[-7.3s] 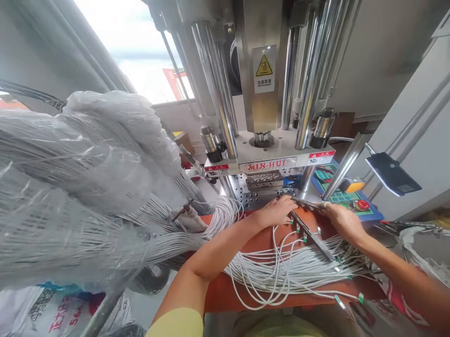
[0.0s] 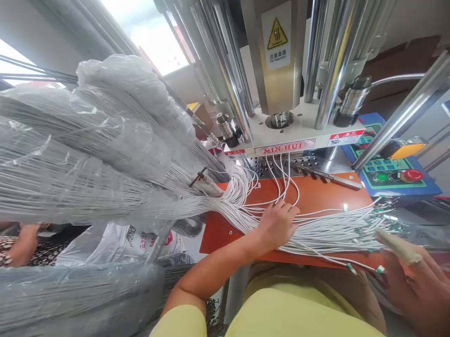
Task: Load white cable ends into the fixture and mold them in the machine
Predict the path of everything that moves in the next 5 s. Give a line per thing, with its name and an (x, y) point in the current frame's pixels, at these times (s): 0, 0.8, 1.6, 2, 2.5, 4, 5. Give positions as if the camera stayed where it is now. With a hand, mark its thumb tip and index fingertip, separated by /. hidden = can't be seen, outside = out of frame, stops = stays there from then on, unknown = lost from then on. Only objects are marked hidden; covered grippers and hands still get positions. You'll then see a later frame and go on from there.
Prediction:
bunch of white cables: (306, 216) (306, 204) (303, 232) (311, 241) (341, 221) (314, 226) (284, 233)
left hand: (298, 225)/(299, 214) (285, 209)/(290, 205) (298, 258)/(302, 233) (338, 231)/(344, 241) (360, 225)/(356, 231) (316, 229)/(334, 221) (307, 211)/(303, 208)
right hand: (390, 263)/(397, 238) (356, 237)/(339, 225) (317, 213)/(311, 215) (323, 233)/(307, 207) (387, 173)/(360, 171) (358, 198)/(352, 192) (314, 201)/(305, 189)

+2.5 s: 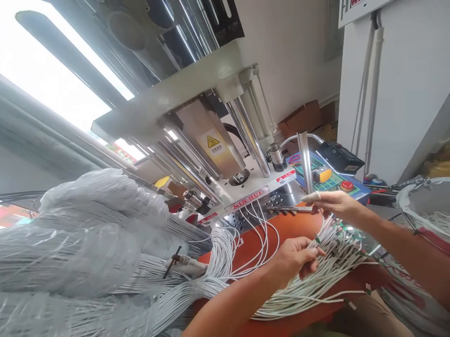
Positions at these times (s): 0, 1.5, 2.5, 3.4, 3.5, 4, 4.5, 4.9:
metal fixture bar: (291, 209) (291, 209) (291, 209) (292, 226) stops
bunch of white cables: (311, 253) (296, 268) (277, 291) (280, 286) (279, 285) (287, 288) (289, 284) (289, 283)
left hand: (321, 251)/(327, 257) (301, 271)/(313, 253) (285, 254)/(285, 252) (287, 245)/(289, 245) (289, 246)/(289, 243) (300, 247)/(298, 251) (299, 239)/(299, 242) (299, 238)/(299, 241)
right hand: (315, 200)/(304, 202) (310, 226)/(306, 221) (289, 241)/(278, 232) (307, 242)/(303, 238) (307, 243)/(303, 237) (305, 238)/(305, 235) (302, 237)/(301, 235) (301, 236)/(300, 234)

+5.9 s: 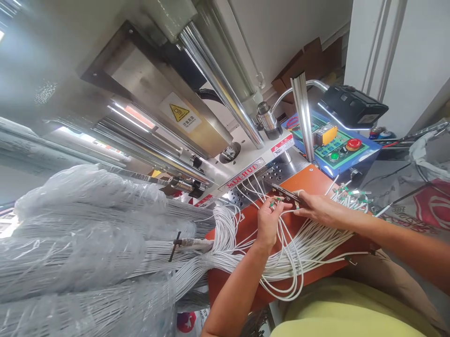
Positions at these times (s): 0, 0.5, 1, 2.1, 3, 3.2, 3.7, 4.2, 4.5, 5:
left hand: (283, 201)/(283, 199) (286, 211)/(291, 208) (286, 210)/(292, 206) (276, 201)/(277, 198) (279, 202)/(283, 199) stops

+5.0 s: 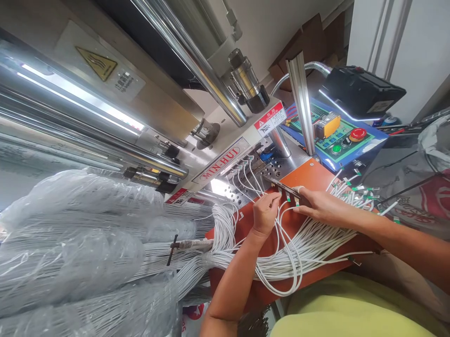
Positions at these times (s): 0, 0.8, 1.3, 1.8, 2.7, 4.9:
bunch of white cables: (289, 246) (285, 240) (285, 237) (285, 239) (287, 240) (286, 222)
left hand: (278, 199)/(283, 196) (264, 199)/(263, 191) (269, 194)/(267, 190) (271, 195)/(276, 194) (281, 195)/(283, 196) (249, 177)/(249, 176)
right hand: (295, 208)/(300, 203) (294, 208)/(297, 202) (295, 208)/(297, 202) (295, 208)/(298, 203) (307, 208)/(308, 202) outside

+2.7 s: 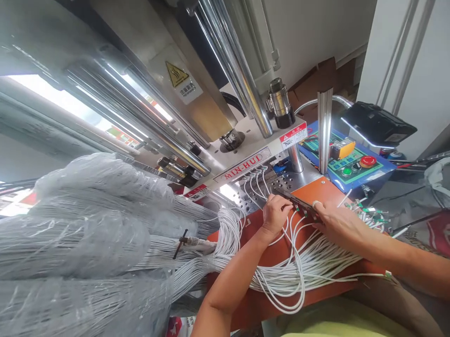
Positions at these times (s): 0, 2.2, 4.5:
bunch of white cables: (257, 190) (261, 194) (202, 236)
bunch of white cables: (294, 251) (294, 233) (294, 233)
left hand: (291, 206)/(293, 206) (260, 185)/(262, 184) (181, 215)/(184, 219)
right hand: (317, 221)/(318, 215) outside (328, 178)/(335, 179)

